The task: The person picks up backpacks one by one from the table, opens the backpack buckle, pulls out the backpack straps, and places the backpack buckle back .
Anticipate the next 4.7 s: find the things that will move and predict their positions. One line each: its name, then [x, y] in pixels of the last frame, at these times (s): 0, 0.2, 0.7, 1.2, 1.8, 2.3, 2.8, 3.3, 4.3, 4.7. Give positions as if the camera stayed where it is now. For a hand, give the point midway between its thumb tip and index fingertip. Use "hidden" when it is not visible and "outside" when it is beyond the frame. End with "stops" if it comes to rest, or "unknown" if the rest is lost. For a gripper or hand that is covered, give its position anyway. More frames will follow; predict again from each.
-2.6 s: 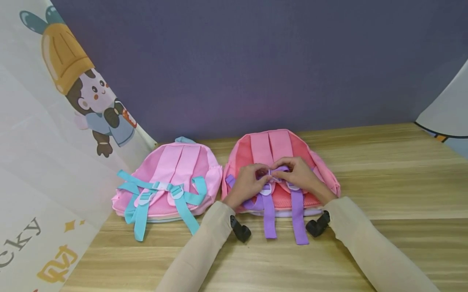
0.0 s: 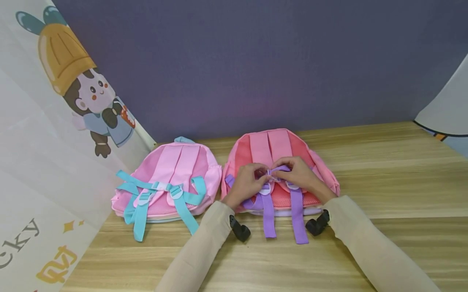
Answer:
coral backpack with purple straps: [279, 168] [279, 168] [280, 168] [279, 169] [280, 169] [280, 169] [280, 168] [280, 169] [284, 158] [282, 163]
left hand: [274, 174] [274, 174] [273, 174] [273, 174] [272, 175] [273, 175] [273, 175] [273, 175] [277, 165] [276, 169]
right hand: [274, 172] [275, 172] [273, 172] [274, 171] [276, 166] [282, 160] [293, 153] [307, 153] [324, 155] [322, 162]

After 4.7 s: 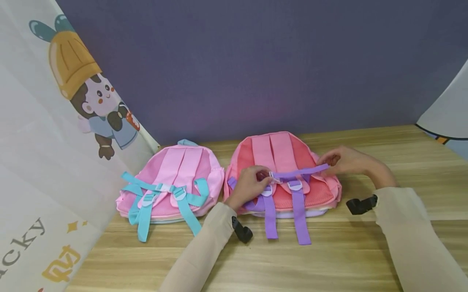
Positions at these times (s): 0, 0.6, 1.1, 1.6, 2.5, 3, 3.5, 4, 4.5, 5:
right hand: [322, 172] [312, 168] [285, 171] [274, 177] [276, 178] [275, 177] [277, 177] [281, 176] [283, 175] [286, 175]

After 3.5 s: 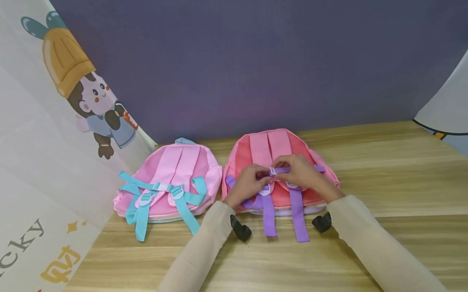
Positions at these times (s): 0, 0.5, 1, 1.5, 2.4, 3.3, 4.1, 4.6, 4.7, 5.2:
right hand: [275, 174] [280, 174] [282, 173] [284, 173] [288, 173] [295, 172] [300, 166] [305, 164] [305, 164] [310, 169]

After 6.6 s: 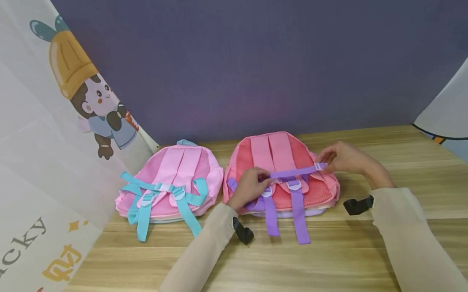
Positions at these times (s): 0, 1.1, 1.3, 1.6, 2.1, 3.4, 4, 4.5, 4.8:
coral backpack with purple straps: [281, 171] [276, 181] stops
left hand: [274, 180] [271, 188] [271, 188] [270, 186] [261, 180] [182, 166] [144, 169] [132, 183] [134, 186]
right hand: [322, 170] [319, 181] [319, 181] [317, 179] [310, 169] [239, 177] [211, 187] [203, 200] [205, 201]

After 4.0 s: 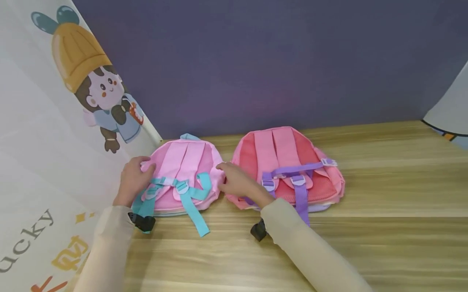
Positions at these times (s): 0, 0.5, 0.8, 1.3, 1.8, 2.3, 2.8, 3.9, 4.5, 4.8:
coral backpack with purple straps: [285, 167] [285, 167] [285, 167] [301, 163] [325, 161] [350, 164] [374, 162] [399, 161] stops
pink backpack with teal straps: [177, 177] [176, 177] [178, 177] [195, 174] [217, 173] [236, 176] [256, 177] [279, 177] stops
left hand: [151, 162] [140, 176] [142, 179] [158, 176] [179, 176] [199, 178] [221, 180] [239, 180] [243, 172] [252, 171]
right hand: [219, 176] [211, 189] [214, 190] [233, 191] [257, 189] [283, 190] [308, 190] [334, 186] [323, 170] [311, 168]

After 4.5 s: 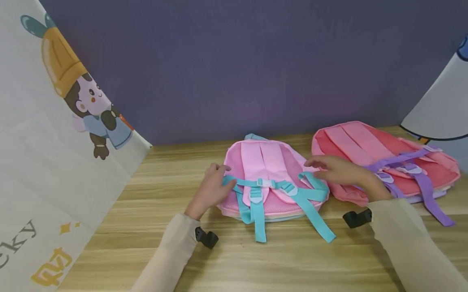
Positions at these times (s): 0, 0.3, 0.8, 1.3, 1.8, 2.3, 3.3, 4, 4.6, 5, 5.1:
left hand: [235, 176] [244, 174] [259, 178] [264, 184] stops
right hand: [311, 172] [300, 171] [284, 172] [274, 180] [271, 187] stops

